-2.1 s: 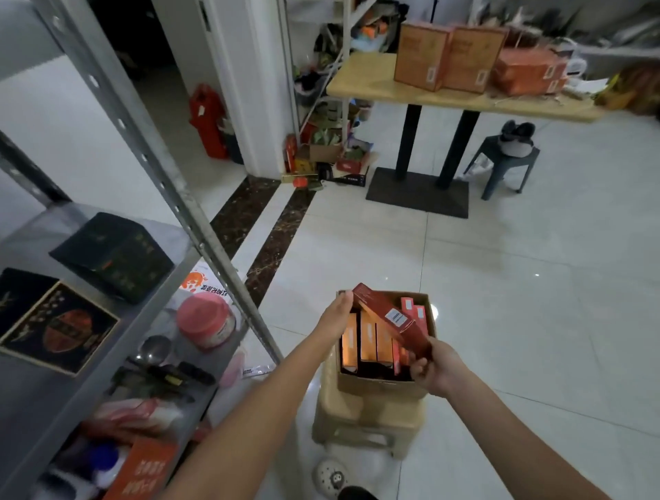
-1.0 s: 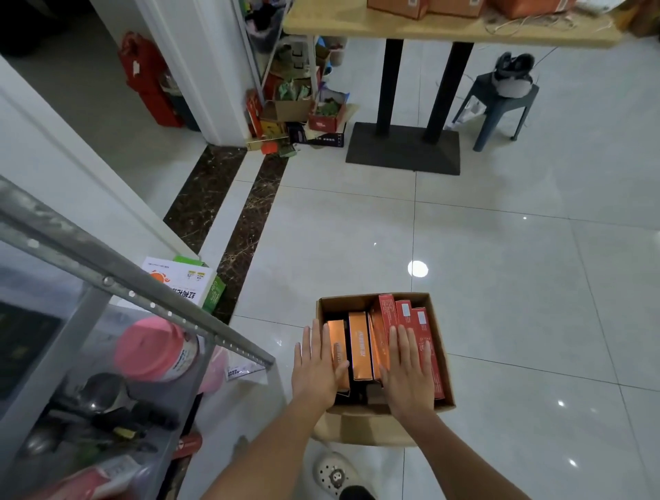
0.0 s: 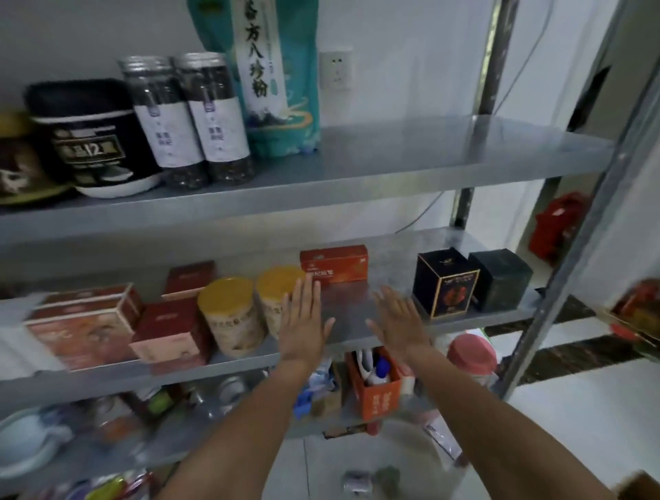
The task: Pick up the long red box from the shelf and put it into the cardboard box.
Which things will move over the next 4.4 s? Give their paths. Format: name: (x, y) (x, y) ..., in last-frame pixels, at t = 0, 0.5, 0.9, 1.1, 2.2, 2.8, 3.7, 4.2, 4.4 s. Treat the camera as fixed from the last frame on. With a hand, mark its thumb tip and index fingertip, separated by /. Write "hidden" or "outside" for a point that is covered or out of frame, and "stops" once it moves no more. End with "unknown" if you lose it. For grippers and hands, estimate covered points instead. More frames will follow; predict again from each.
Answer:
long red box with white lettering: (334, 265) (334, 265) (334, 265) (335, 265) (367, 271) (384, 334) (368, 358) (367, 353) (361, 350)
left hand: (332, 313)/(313, 279) (305, 289)/(289, 267) (302, 299)/(288, 279) (302, 299)/(288, 278) (349, 312)/(336, 258) (400, 338)/(366, 309) (358, 412)/(320, 376) (394, 432)/(293, 341) (386, 411)/(304, 346)
right hand: (368, 316)/(374, 286) (346, 279)/(348, 249) (362, 274)/(349, 247) (362, 272)/(353, 245) (385, 257)/(392, 268) (414, 328)/(397, 318) (428, 322)/(380, 331) (403, 325)/(370, 325) (395, 327)/(362, 323)

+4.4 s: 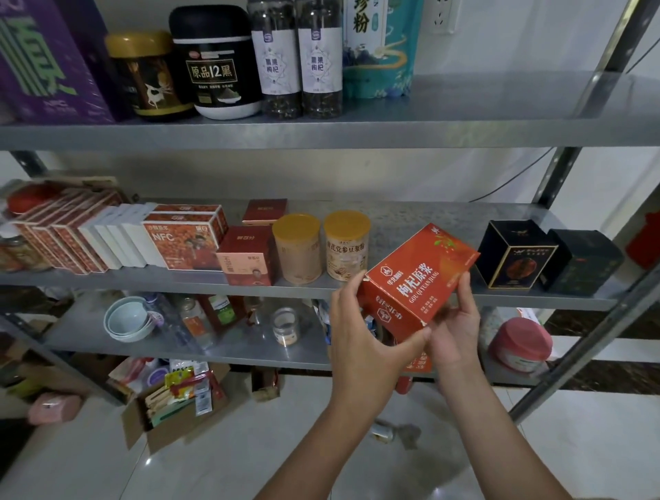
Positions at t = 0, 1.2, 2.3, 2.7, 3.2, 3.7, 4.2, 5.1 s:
long red box with white lettering: (418, 281) (423, 281) (417, 322) (503, 360) outside outside outside outside
left hand: (434, 330)/(368, 265) (401, 313)/(370, 274) (388, 334)/(403, 285) (439, 326)/(442, 331) outside outside/(610, 445) outside (633, 418)/(618, 365)
right hand: (454, 271)/(420, 267) (426, 285)/(410, 272) (439, 353)/(450, 307) (571, 382)/(595, 360) outside outside outside outside

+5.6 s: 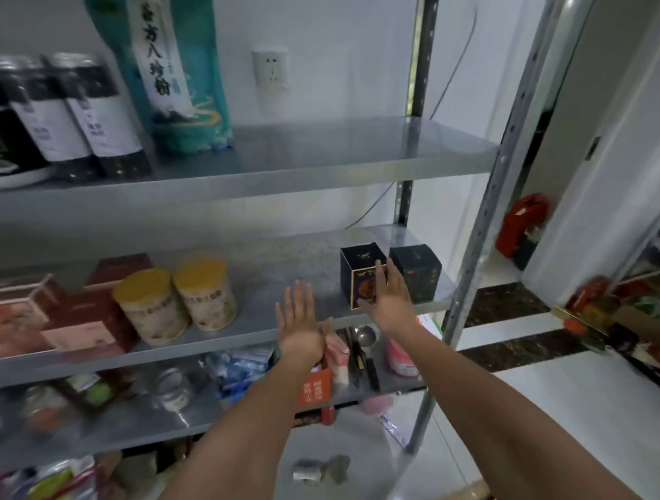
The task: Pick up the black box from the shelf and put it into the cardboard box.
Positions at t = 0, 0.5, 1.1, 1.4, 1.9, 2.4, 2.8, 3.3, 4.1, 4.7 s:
black box with gold trim and red emblem: (363, 274) (360, 275) (356, 279) (340, 292) (319, 305) (319, 297) (320, 302) (330, 290) (319, 285) (310, 281)
left hand: (329, 312)/(304, 282) (311, 308)/(289, 282) (307, 321)/(289, 299) (306, 309)/(293, 297) (318, 290)/(314, 283) (310, 278)/(302, 273) (310, 285)/(300, 268) (311, 279)/(300, 239) (284, 279)/(320, 281) (279, 271)/(320, 278)
right hand: (358, 297)/(380, 258) (349, 284)/(372, 249) (358, 291)/(365, 249) (342, 301)/(349, 262) (323, 278)/(330, 250) (313, 313)/(344, 274) (330, 306)/(349, 266) (325, 304)/(348, 258) (334, 279)/(318, 225) (318, 285)/(313, 245)

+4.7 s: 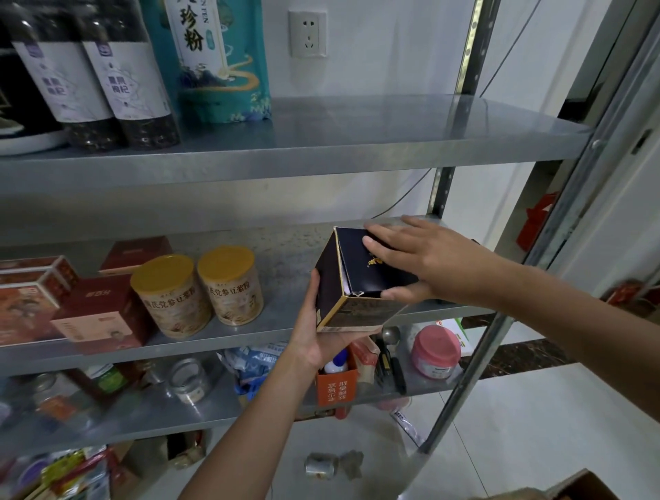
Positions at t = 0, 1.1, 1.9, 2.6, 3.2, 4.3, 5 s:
black box with gold trim and red emblem: (361, 279) (385, 293) (375, 283) (380, 279) (366, 269) stops
left hand: (324, 266)/(366, 275) (338, 281)/(381, 290) (353, 268)/(399, 289) (341, 264)/(389, 286) (335, 259)/(380, 278) (333, 260)/(380, 282) (338, 260)/(384, 282)
right hand: (376, 286)/(369, 237) (440, 150)/(404, 184) (386, 248)/(373, 225) (387, 250)/(379, 232) (393, 233)/(393, 232) (373, 248)/(363, 229) (391, 244)/(366, 222)

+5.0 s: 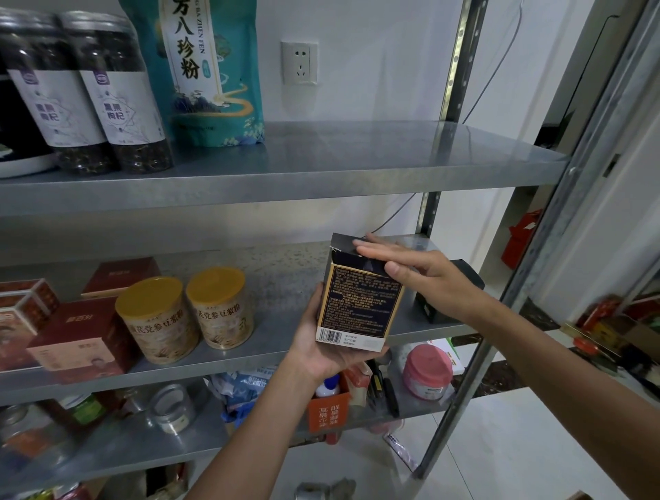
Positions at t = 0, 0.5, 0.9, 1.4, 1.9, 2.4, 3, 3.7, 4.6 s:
black box with gold trim and red emblem: (361, 294) (356, 296) (358, 291) (386, 280) (489, 324) (644, 354) outside outside outside
left hand: (330, 282)/(377, 303) (330, 281)/(376, 303) (325, 279)/(373, 297) (398, 317)/(337, 274) (492, 367)/(453, 308) (623, 397)/(592, 333) outside/(657, 401) outside (592, 488)/outside
right hand: (383, 268)/(359, 245) (372, 271)/(347, 251) (362, 293)/(346, 256) (418, 264)/(416, 274) (544, 299)/(505, 302) outside outside outside outside

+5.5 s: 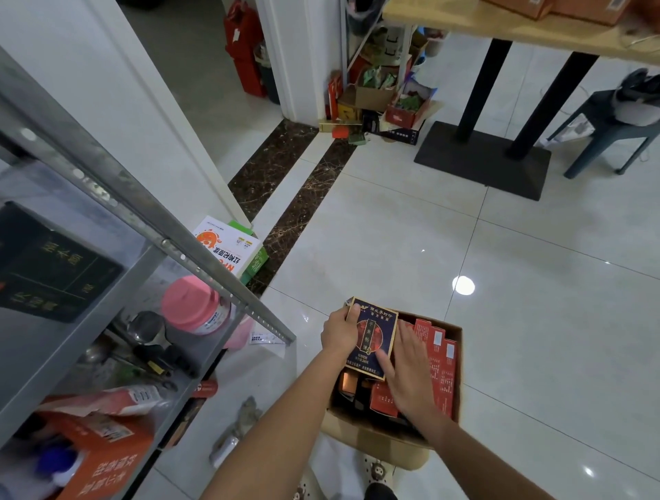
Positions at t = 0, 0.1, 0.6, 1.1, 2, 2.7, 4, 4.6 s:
black box with gold trim and red emblem: (369, 338) (369, 336) (370, 354) (350, 332) (368, 349) (369, 345) hidden hidden
left hand: (355, 301)/(358, 317) (355, 300)/(358, 316) (357, 326)/(364, 318) (338, 366)/(330, 332) (342, 379)/(350, 350) (336, 365)/(341, 355) (258, 398)/(238, 373) outside
right hand: (376, 347)/(394, 323) (366, 384)/(393, 341) (374, 350)/(374, 294) (358, 359)/(337, 301) (392, 351)/(345, 334) (397, 338)/(348, 330) (308, 354)/(305, 305) outside

